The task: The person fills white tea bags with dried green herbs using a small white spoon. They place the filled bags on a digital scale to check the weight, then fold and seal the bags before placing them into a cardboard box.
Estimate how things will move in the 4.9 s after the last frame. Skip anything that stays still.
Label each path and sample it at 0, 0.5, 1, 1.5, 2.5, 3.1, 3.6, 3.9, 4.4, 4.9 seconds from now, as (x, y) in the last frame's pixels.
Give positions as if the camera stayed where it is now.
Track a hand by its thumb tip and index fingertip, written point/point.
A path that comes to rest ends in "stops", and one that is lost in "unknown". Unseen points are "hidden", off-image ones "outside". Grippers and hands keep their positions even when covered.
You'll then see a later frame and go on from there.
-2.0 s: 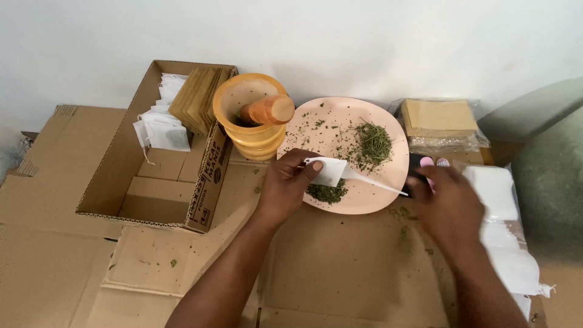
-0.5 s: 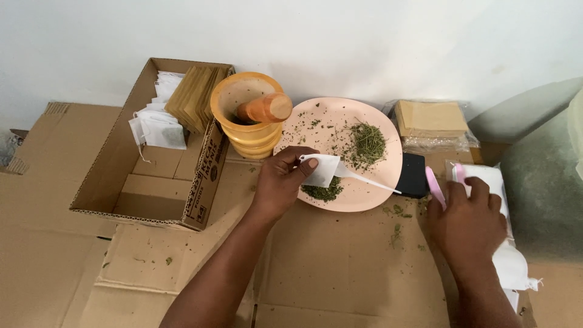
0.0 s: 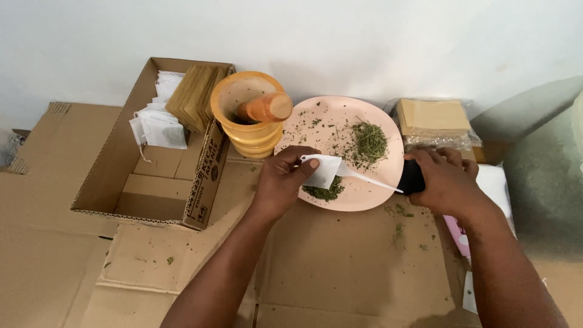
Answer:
white tea bag: (322, 170) (323, 172) (322, 173) (321, 172) (321, 172) (319, 172) (319, 172) (315, 174) (331, 193) (329, 194)
black digital pocket scale: hidden (412, 186) (420, 211) (402, 234) (399, 237) (390, 242) (363, 239) stops
black scale cover: (413, 177) (414, 183) (422, 208) (405, 232) (439, 250) (441, 253) stops
left hand: (315, 161)/(318, 154) (317, 162)/(319, 155) (315, 161)/(318, 155) (315, 160)/(318, 154) (315, 161)/(318, 155) (313, 161)/(316, 154) (312, 162)/(314, 154) (308, 162)/(310, 154) (324, 184)/(327, 176) (322, 184)/(325, 176)
right hand: (413, 201)/(403, 158) (418, 212)/(409, 161) (422, 241)/(424, 174) (409, 262)/(398, 215) (445, 286)/(440, 218) (403, 277)/(399, 217) (374, 275)/(377, 226) (369, 268)/(375, 229) (377, 271)/(378, 250) (374, 271)/(373, 253)

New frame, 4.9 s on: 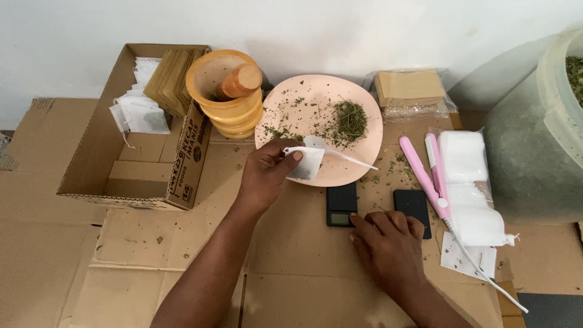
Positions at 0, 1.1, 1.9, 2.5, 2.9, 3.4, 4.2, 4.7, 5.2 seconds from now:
white tea bag: (306, 163) (307, 163) (307, 163) (308, 163) (308, 164) (304, 161) (327, 181) (334, 196) (335, 197)
black digital pocket scale: (342, 205) (342, 205) (342, 205) (342, 205) (342, 205) (340, 207) (333, 218) stops
left hand: (298, 153)/(302, 146) (300, 155)/(304, 146) (301, 154)/(304, 145) (301, 155)/(304, 146) (302, 154)/(305, 145) (297, 152)/(301, 145) (320, 171)/(322, 164) (325, 187)/(325, 181) (319, 192)/(319, 179)
right hand: (355, 235)/(353, 219) (351, 236)/(354, 213) (343, 235)/(347, 205) (342, 234)/(346, 204) (346, 231)/(350, 211) (324, 224)/(349, 191) (341, 218)/(356, 195) (352, 190)/(352, 189) (353, 196)/(353, 194)

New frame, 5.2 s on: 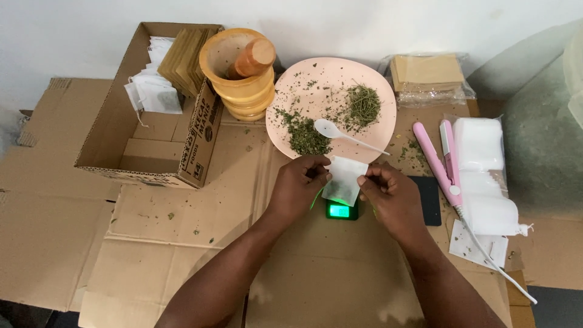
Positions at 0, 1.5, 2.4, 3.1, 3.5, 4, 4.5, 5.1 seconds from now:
white tea bag: (344, 180) (360, 188) (348, 189) (349, 189) (349, 189) (349, 189) (349, 187) (322, 155)
left hand: (328, 173)/(329, 161) (318, 169)/(319, 160) (317, 169)/(320, 160) (293, 154)/(297, 148) (295, 153)/(298, 148) (295, 153)/(298, 148) (293, 150)/(296, 146) (309, 175)/(310, 143)
right hand: (362, 178)/(363, 177) (377, 205)/(377, 197) (369, 214)/(363, 190) (378, 209)/(379, 186) (378, 208)/(380, 185) (375, 208)/(379, 184) (372, 193)/(377, 175) (341, 143)/(334, 132)

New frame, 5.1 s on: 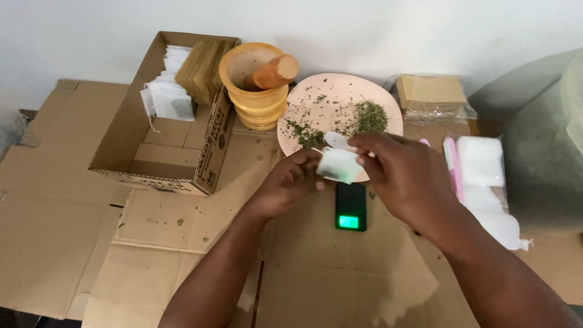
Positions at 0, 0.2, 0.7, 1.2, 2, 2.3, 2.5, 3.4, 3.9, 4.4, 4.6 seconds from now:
white tea bag: (340, 166) (328, 158) (319, 157) (312, 150) (314, 152) (317, 151) (318, 149) (317, 146) (319, 150) (318, 149) (321, 153)
left hand: (327, 185)/(329, 155) (329, 173)/(332, 160) (321, 171)/(317, 159) (319, 157)/(319, 152) (315, 162)/(315, 154) (316, 163)/(317, 155) (313, 164)/(316, 155) (319, 164)/(312, 144) (316, 159)/(318, 156) (323, 167)/(321, 150) (325, 168)/(321, 147)
right hand: (362, 155)/(356, 145) (351, 144)/(338, 134) (339, 139)/(330, 131) (333, 132)/(327, 125) (330, 138)/(323, 134) (328, 140)/(324, 133) (328, 140)/(322, 132) (332, 133)/(331, 129) (329, 140)/(328, 137) (320, 154)/(328, 152) (325, 165)/(334, 162)

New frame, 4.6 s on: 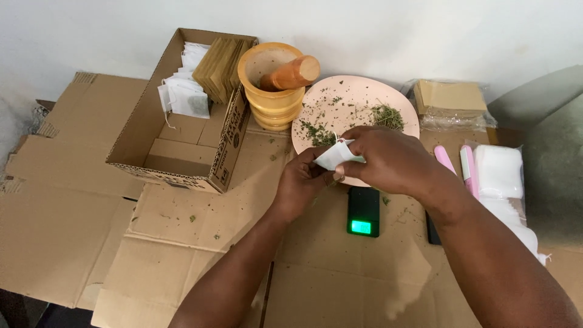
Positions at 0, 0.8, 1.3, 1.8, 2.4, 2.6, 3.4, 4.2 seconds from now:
white tea bag: (335, 156) (319, 146) (323, 147) (307, 141) (306, 145) (307, 145) (306, 145) (316, 150)
small white plastic spoon: hidden hidden hidden (364, 150) (378, 144) (384, 149) (365, 150) (363, 134)
left hand: (338, 171)/(335, 150) (331, 162)/(312, 136) (333, 161)/(311, 134) (321, 153)/(295, 129) (316, 156)/(296, 132) (314, 159)/(298, 133) (316, 157)/(296, 133) (319, 167)/(307, 135)
right hand: (340, 169)/(349, 166) (317, 153)/(324, 148) (340, 135)/(332, 128) (384, 163)/(381, 151) (399, 150)/(393, 145) (416, 151)/(397, 143) (381, 156)/(373, 149) (393, 134)/(377, 126)

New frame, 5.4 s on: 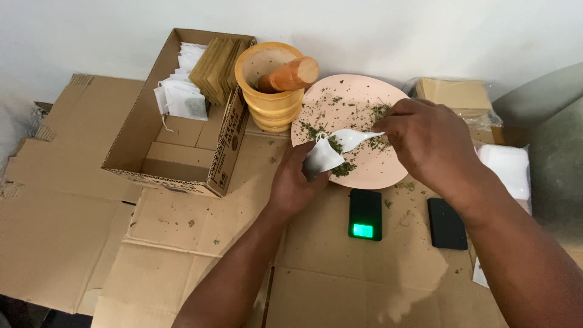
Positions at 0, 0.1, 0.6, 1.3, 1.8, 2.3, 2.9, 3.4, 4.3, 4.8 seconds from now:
white tea bag: (322, 158) (322, 158) (321, 158) (322, 157) (316, 151) (316, 146) (342, 156) (353, 166) (360, 183) (356, 185)
small white plastic spoon: (361, 137) (361, 136) (361, 139) (362, 140) (367, 139) (375, 152) (373, 150) stops
left hand: (327, 172)/(312, 142) (327, 173)/(312, 141) (327, 173)/(312, 142) (328, 173)/(313, 142) (325, 167)/(309, 141) (328, 164)/(311, 141) (354, 178)/(336, 143) (355, 185)/(351, 152) (362, 196)/(363, 180) (360, 193)/(363, 183)
right hand: (386, 128)/(377, 132) (387, 130)/(377, 130) (382, 136)/(375, 133) (385, 137)/(377, 133) (394, 141)/(381, 133) (393, 160)/(387, 153) (363, 148)/(355, 141) (374, 160)/(371, 159) (376, 171)/(370, 166) (370, 172)/(367, 168)

